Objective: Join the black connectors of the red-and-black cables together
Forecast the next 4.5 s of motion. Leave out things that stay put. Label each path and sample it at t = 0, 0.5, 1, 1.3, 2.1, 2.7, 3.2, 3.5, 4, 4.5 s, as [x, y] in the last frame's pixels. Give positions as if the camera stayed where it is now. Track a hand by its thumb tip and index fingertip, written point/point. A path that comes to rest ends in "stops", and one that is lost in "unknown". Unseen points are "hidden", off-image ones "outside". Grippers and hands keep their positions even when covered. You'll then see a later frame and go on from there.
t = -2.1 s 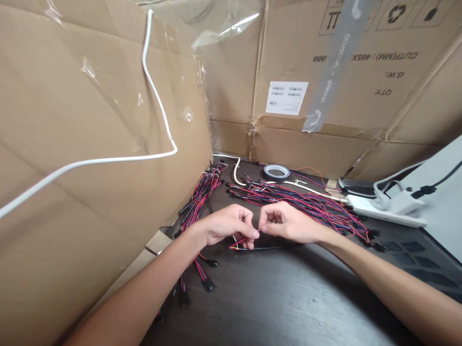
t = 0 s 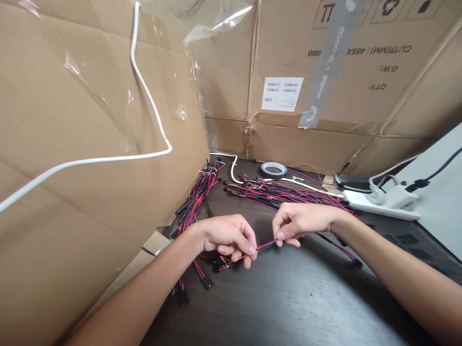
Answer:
red-and-black cable with black connectors: [266, 246] [268, 245] [271, 237] [271, 227] [265, 218] [259, 225] [228, 250] [248, 220] stops
left hand: [258, 255]/[255, 257] [251, 258]/[257, 262] [250, 250]/[252, 254] [257, 238]/[253, 246] [248, 238]/[250, 240] [247, 241]/[250, 243] [244, 237]/[248, 239] [242, 230]/[247, 233] [246, 223]/[244, 223] [245, 224]/[240, 228]
right hand: [279, 242]/[278, 251] [285, 240]/[283, 247] [299, 228]/[290, 230] [294, 220]/[286, 221] [286, 200]/[284, 206] outside [232, 234]/[227, 232] [250, 214]/[233, 198] [256, 212]/[237, 191] [257, 211]/[240, 191]

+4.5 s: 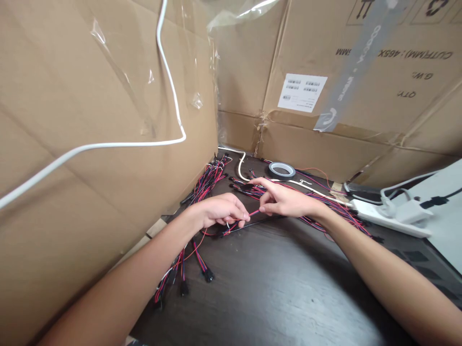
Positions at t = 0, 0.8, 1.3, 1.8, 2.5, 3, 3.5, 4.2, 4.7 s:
red-and-black cable with black connectors: [254, 213] [250, 222] [250, 224] [249, 223] [250, 206] [248, 206] [247, 209] [247, 203] [250, 197]
left hand: [251, 221]/[245, 224] [248, 226]/[248, 228] [248, 227]/[249, 231] [248, 227]/[248, 229] [246, 210]/[247, 212] [247, 210]/[245, 214] [243, 214]/[245, 218] [246, 209]/[243, 213] [248, 200]/[247, 209]
right hand: [264, 209]/[248, 187] [258, 218]/[253, 217] [255, 223]/[252, 223] [254, 220]/[250, 216] [253, 204]/[254, 204] [251, 205]/[250, 209] [249, 208]/[251, 214] [252, 202]/[251, 207] [251, 196]/[251, 201]

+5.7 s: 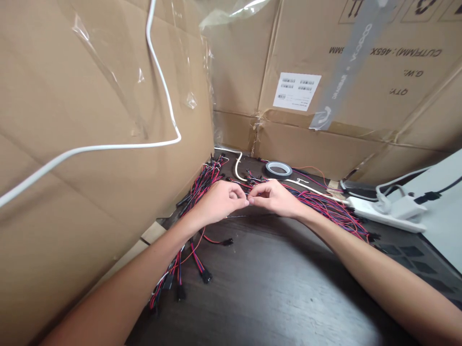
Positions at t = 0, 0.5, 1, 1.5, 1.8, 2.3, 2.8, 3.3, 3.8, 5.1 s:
left hand: [246, 203]/[245, 205] [247, 204]/[242, 207] [248, 205]/[245, 209] [247, 202]/[243, 208] [243, 198]/[242, 206] [242, 194]/[242, 200] [248, 201]/[245, 206] [247, 198]/[245, 206] [249, 201]/[245, 209] [238, 204]/[236, 208]
right hand: [250, 202]/[248, 206] [255, 203]/[248, 200] [249, 200]/[250, 206] [246, 197]/[249, 204] [248, 199]/[247, 196] [248, 199]/[243, 202] [249, 198]/[249, 206] [250, 201]/[248, 205] [249, 201]/[249, 205] [270, 201]/[269, 207]

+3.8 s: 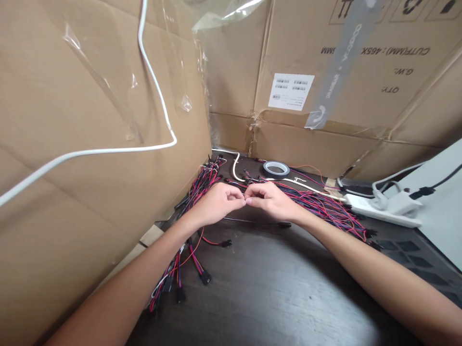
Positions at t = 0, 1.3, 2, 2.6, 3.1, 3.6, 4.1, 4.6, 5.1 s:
red-and-black cable with black connectors: [245, 201] [250, 202] [255, 196] [256, 198] [258, 199] [257, 197] [257, 201] [253, 211] [252, 205]
left hand: [247, 202]/[242, 210] [236, 205]/[234, 209] [230, 206]/[228, 207] [233, 209]/[230, 210] [240, 210]/[237, 212] [232, 205]/[231, 210] [234, 212]/[232, 211] [236, 213]/[236, 212] [237, 205]/[242, 208]
right hand: [247, 202]/[247, 205] [268, 201]/[267, 207] [285, 189]/[286, 190] [284, 193]/[289, 194] [284, 192]/[285, 194] [283, 191]/[285, 192] [286, 193]/[282, 195] [272, 214]/[269, 209] [274, 205]/[272, 207]

